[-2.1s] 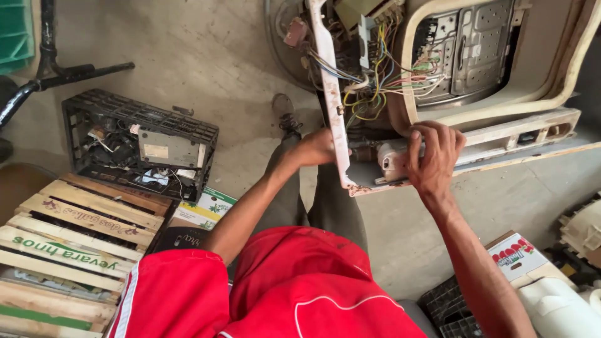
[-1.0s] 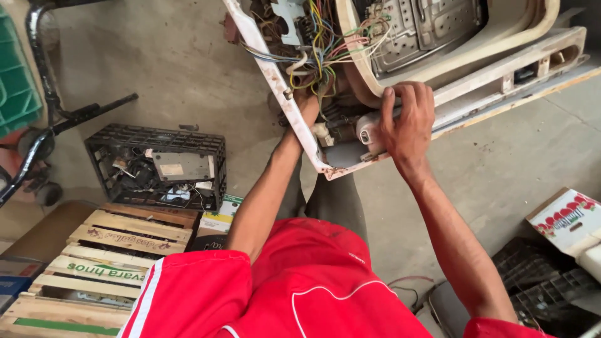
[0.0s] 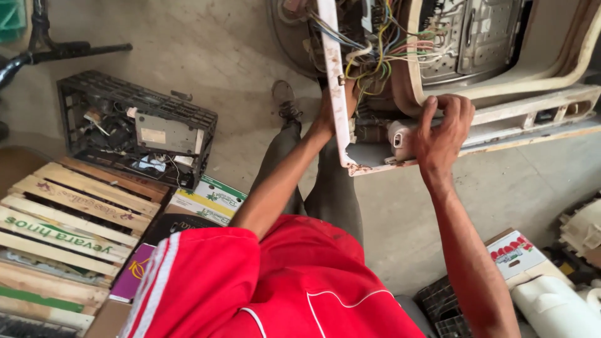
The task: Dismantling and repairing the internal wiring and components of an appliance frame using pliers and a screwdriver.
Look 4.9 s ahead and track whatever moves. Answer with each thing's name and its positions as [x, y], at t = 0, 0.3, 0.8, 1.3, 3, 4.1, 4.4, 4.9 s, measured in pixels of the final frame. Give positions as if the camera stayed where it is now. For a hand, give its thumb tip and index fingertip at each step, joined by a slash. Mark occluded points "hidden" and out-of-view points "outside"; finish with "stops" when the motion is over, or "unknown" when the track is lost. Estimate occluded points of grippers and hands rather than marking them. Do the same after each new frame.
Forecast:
yellow-handled pliers: hidden hidden hidden hidden hidden [275, 160] [254, 186] [297, 224]
cream plastic valve on hose: [351, 130] [330, 119] [353, 112] [330, 115] hidden [336, 132] stops
left hand: [366, 82]/[363, 75] [336, 128]/[327, 105] [358, 101]/[344, 98] [319, 107]/[322, 109] outside [247, 173]/[242, 161] [267, 159]/[251, 162] [334, 115]/[346, 114]

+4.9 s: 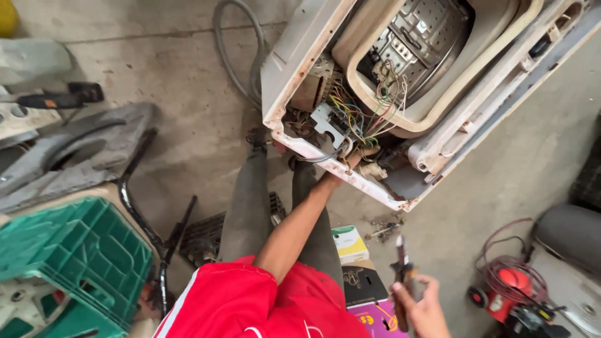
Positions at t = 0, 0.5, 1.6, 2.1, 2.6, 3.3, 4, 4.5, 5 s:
yellow-handled pliers: [402, 270] [417, 198] [355, 242] [370, 189] [371, 169] [387, 165] [373, 168] [384, 184] [339, 223]
cream plastic valve on hose: [372, 171] [372, 171] [370, 160] [367, 159] [354, 139] [348, 137] [342, 135] [341, 140] [359, 158]
left hand: [362, 161]/[371, 146] [359, 142]/[386, 139] [349, 156]/[373, 152] [371, 154]/[360, 149] [365, 148]/[354, 145] [340, 145]/[349, 136] [354, 142]/[351, 138] [355, 150]/[348, 150] [408, 164]/[391, 162]
right hand: [397, 286]/[414, 281] [418, 205]/[404, 205] [346, 261]/[344, 243] [351, 213]/[358, 188] [351, 197]/[363, 175] [373, 182]/[381, 161] [364, 174]/[367, 173] [366, 201]/[373, 186] [327, 245]/[330, 220]

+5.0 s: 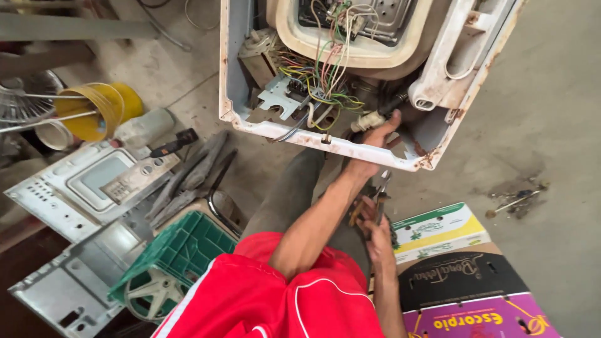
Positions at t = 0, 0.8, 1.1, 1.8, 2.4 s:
yellow-handled pliers: [374, 199] [379, 224] [380, 200] [391, 201] [401, 194]
left hand: [406, 110]/[401, 114] [367, 182]/[359, 182] [433, 64]/[409, 112] [446, 53]/[406, 98] [369, 116]/[353, 103]
right hand: [361, 224]/[363, 197] [373, 213]/[379, 196] [370, 219]/[374, 194] [381, 219]/[384, 193] [391, 214]/[391, 187]

